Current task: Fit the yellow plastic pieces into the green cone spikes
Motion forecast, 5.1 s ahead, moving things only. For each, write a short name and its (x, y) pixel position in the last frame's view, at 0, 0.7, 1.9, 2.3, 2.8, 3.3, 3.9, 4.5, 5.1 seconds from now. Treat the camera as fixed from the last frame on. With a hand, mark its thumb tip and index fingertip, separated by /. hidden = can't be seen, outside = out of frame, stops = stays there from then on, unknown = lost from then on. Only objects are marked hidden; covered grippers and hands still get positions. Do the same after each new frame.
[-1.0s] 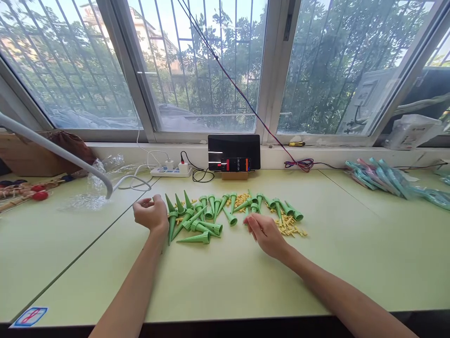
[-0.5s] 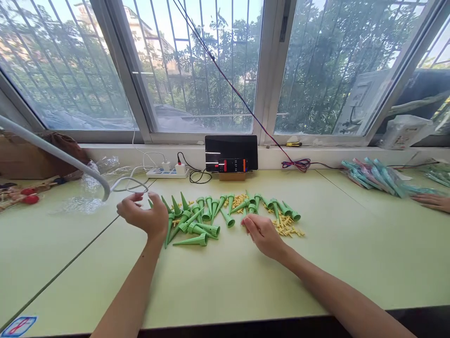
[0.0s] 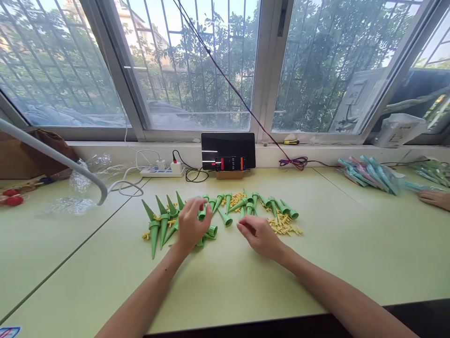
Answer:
green cone spike: (225, 218) (228, 222) (235, 219) (240, 224) (243, 223) (241, 221) (239, 215) (237, 221) (230, 215)
left hand: (209, 206)/(210, 207) (233, 228)/(234, 224) (234, 224)/(239, 217) (240, 233)/(247, 226) (240, 235)/(245, 218) (241, 231)/(244, 218) (237, 220)/(242, 211) (239, 221)/(240, 221) (235, 213)/(236, 212)
right hand: (240, 226)/(242, 233) (240, 227)/(241, 235) (242, 216)/(240, 217) (244, 213)/(242, 208) (246, 213)/(247, 204) (242, 221)/(243, 211) (240, 224)/(241, 209) (235, 234)/(239, 211) (253, 206)/(252, 203)

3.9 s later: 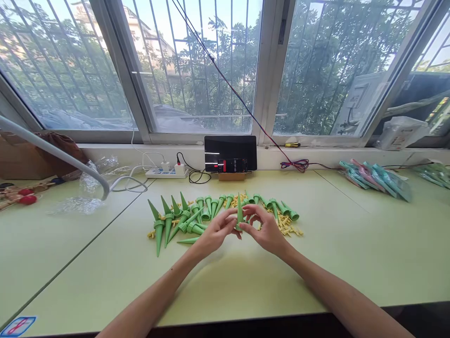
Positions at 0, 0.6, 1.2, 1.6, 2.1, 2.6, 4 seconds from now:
left hand: (238, 221)/(243, 212) (240, 222)/(241, 221) (236, 214)/(237, 213) (238, 216)/(234, 217) (238, 218)/(235, 217) (239, 219)/(234, 217) (237, 220)/(234, 221)
right hand: (241, 224)/(242, 210) (237, 234)/(240, 212) (253, 208)/(253, 204) (253, 218)/(248, 212) (258, 230)/(247, 219) (253, 226)/(248, 218) (245, 220)/(240, 216)

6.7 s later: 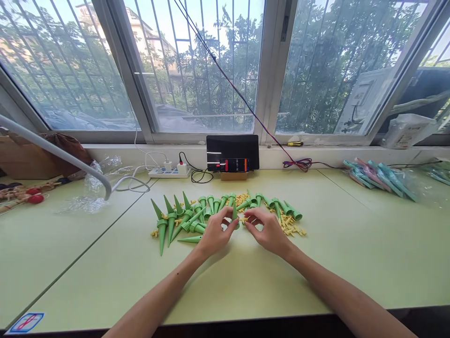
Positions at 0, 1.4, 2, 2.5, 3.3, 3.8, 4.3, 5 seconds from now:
right hand: (247, 223)/(243, 217) (245, 221)/(245, 217) (246, 222)/(248, 227) (246, 220)/(251, 231) (247, 220)/(253, 232) (246, 219)/(247, 225) (246, 223)/(247, 228) (247, 219)/(253, 231)

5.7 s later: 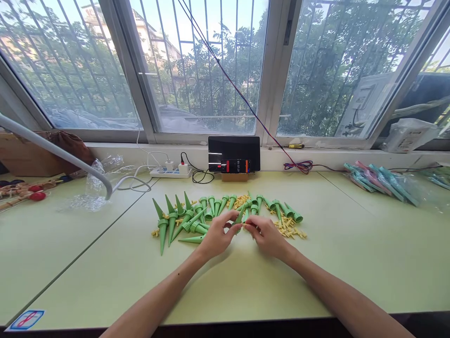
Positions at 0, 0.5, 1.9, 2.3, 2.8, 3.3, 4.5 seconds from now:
green cone spike: (239, 219) (239, 217) (241, 219) (241, 220) (243, 220) (242, 227) (241, 221)
left hand: (242, 223)/(243, 224) (243, 222)/(242, 222) (243, 227)/(244, 219) (243, 228)/(244, 221) (238, 219)/(238, 215) (242, 222)/(240, 226) (237, 212)/(239, 236)
right hand: (246, 224)/(249, 233) (247, 222)/(248, 231) (248, 222)/(252, 230) (249, 219)/(255, 232) (250, 217)/(252, 224) stops

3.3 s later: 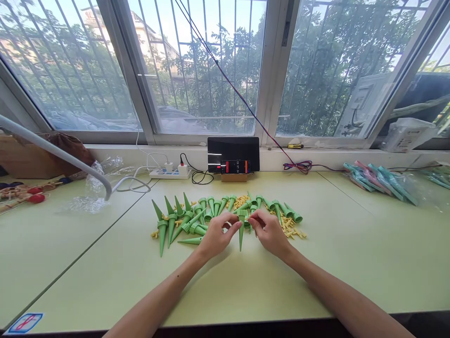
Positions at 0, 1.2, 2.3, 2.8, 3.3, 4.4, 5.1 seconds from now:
left hand: (241, 223)/(239, 227) (236, 213)/(239, 237) (247, 230)/(241, 242) (246, 231)/(244, 227) (242, 225)/(244, 215) (245, 227)/(242, 231) (242, 227)/(242, 228)

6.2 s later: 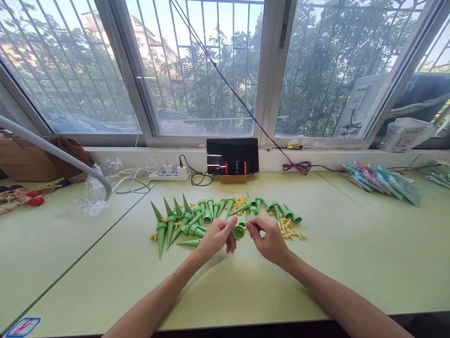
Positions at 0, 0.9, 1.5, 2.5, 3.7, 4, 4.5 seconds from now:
green cone spike: (240, 228) (242, 222) (244, 219) stops
left hand: (238, 218)/(235, 244) (246, 233)/(242, 231) (242, 228)/(244, 217) (241, 225)/(244, 216) (242, 226)/(245, 218) (244, 226)/(248, 221) (244, 228)/(246, 223)

